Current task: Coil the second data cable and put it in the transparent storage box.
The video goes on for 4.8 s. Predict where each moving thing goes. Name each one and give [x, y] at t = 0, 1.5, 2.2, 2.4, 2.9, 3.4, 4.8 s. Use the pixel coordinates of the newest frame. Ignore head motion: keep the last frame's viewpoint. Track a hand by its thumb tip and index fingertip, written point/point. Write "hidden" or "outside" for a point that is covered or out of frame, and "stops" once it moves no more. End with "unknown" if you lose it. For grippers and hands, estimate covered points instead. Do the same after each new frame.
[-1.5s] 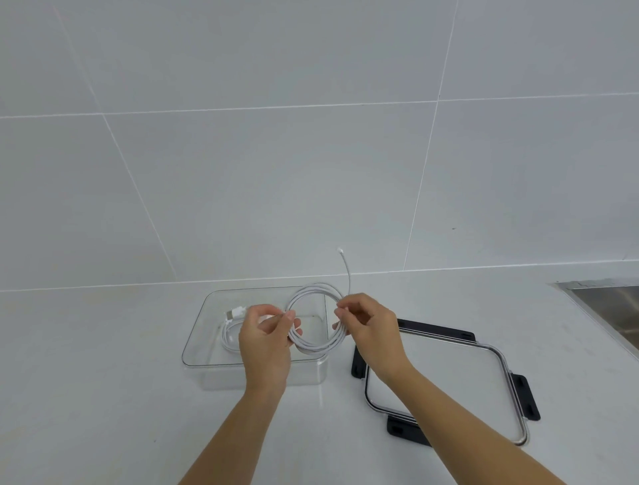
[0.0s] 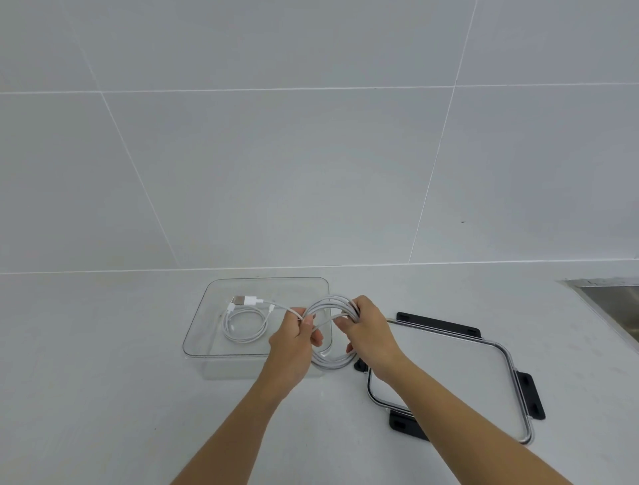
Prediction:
white coiled data cable: [332, 332] [327, 335] [333, 337] [330, 343] [330, 345] [328, 351] [328, 342]
left hand: [306, 312]/[315, 320] [290, 304]/[284, 308] [333, 325]/[326, 312] [309, 323]/[315, 315] [325, 311]/[329, 302] [322, 307]/[326, 312] [313, 317]/[309, 307]
right hand: [337, 314]/[343, 316] [333, 291]/[326, 298] [336, 291]/[328, 300] [326, 295]/[319, 305] [324, 295]/[317, 304] [326, 302]/[321, 315] [322, 309]/[325, 306]

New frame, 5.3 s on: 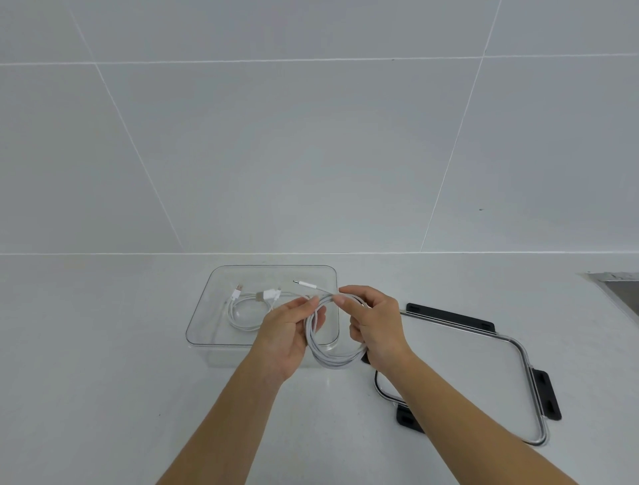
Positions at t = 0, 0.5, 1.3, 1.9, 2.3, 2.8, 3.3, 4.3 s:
white coiled data cable: [335, 330] [317, 325] [290, 308] [305, 328] [306, 332] stops
left hand: [318, 299]/[324, 299] [304, 304]/[298, 296] [283, 286]/[280, 284] [301, 305]/[298, 307] [294, 303]/[300, 307] [297, 303]/[298, 300] [297, 306]/[299, 302] [295, 310]/[295, 310]
right hand: [334, 296]/[336, 294] [323, 296]/[325, 291] [305, 283]/[311, 289] [323, 304]/[316, 308] [319, 305]/[316, 309] [314, 298]/[310, 302] [302, 274]/[272, 267] [318, 310]/[318, 312]

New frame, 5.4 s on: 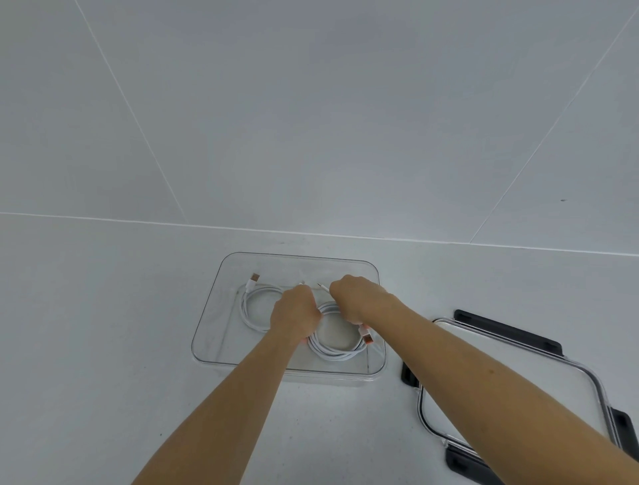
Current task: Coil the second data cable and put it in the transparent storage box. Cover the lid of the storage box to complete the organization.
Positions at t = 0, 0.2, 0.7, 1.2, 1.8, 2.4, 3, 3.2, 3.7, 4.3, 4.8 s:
clear lid with black latches: [519, 390] [519, 390] [519, 390] [519, 390] [519, 390] [519, 390] [512, 402] [509, 402] [513, 404] [548, 404] [592, 362]
left hand: [314, 310]/[311, 307] [311, 313]/[310, 313] [318, 325]/[309, 321] [319, 308]/[311, 313] [386, 269]/[370, 248] [470, 374]/[444, 326] [412, 341]/[399, 328] [409, 340]/[391, 335] [418, 335]/[393, 347] [442, 315]/[415, 325] [446, 298]/[435, 317]
right hand: [354, 303]/[344, 301] [350, 302]/[339, 297] [348, 304]/[342, 303] [345, 290]/[339, 283] [439, 299]/[452, 246] [581, 400]/[615, 360] [614, 419]/[622, 419] [622, 422]/[624, 434] [626, 423]/[632, 446] outside outside

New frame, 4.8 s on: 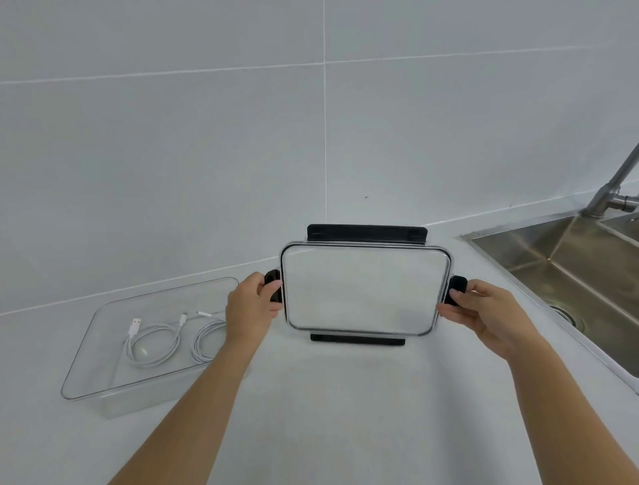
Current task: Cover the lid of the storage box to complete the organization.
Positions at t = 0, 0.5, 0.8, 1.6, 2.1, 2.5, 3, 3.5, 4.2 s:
clear lid with black latches: [364, 288] [351, 305] [320, 305] [242, 338] [232, 332] [189, 313] [158, 321] [163, 328] [156, 336]
left hand: [274, 280]/[269, 295] [234, 274]/[248, 291] [224, 307]/[213, 298] [149, 336]/[136, 341] [144, 343]/[153, 346] [101, 322]/[112, 320] [75, 329]/[81, 330] [82, 337]/[87, 345] [74, 342]/[81, 350]
right hand: [450, 296]/[451, 296] [422, 300]/[424, 299] [398, 294]/[397, 282] [324, 311]/[325, 312] [318, 307]/[318, 307] [280, 293]/[281, 292] [247, 300]/[249, 301] [246, 304]/[252, 307] [243, 310]/[249, 316]

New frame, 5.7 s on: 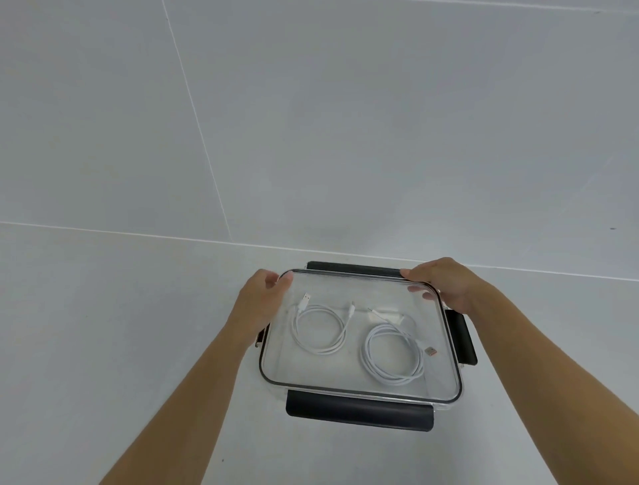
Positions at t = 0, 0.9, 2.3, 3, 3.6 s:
left hand: [288, 270]/[281, 278] [291, 299]/[270, 276] [370, 397]/[368, 327] [360, 407]/[374, 346] [371, 398]/[377, 336]
right hand: [398, 275]/[401, 281] [437, 316]/[446, 302] [422, 292]/[435, 269] [352, 276]/[364, 279] [375, 275]/[381, 251]

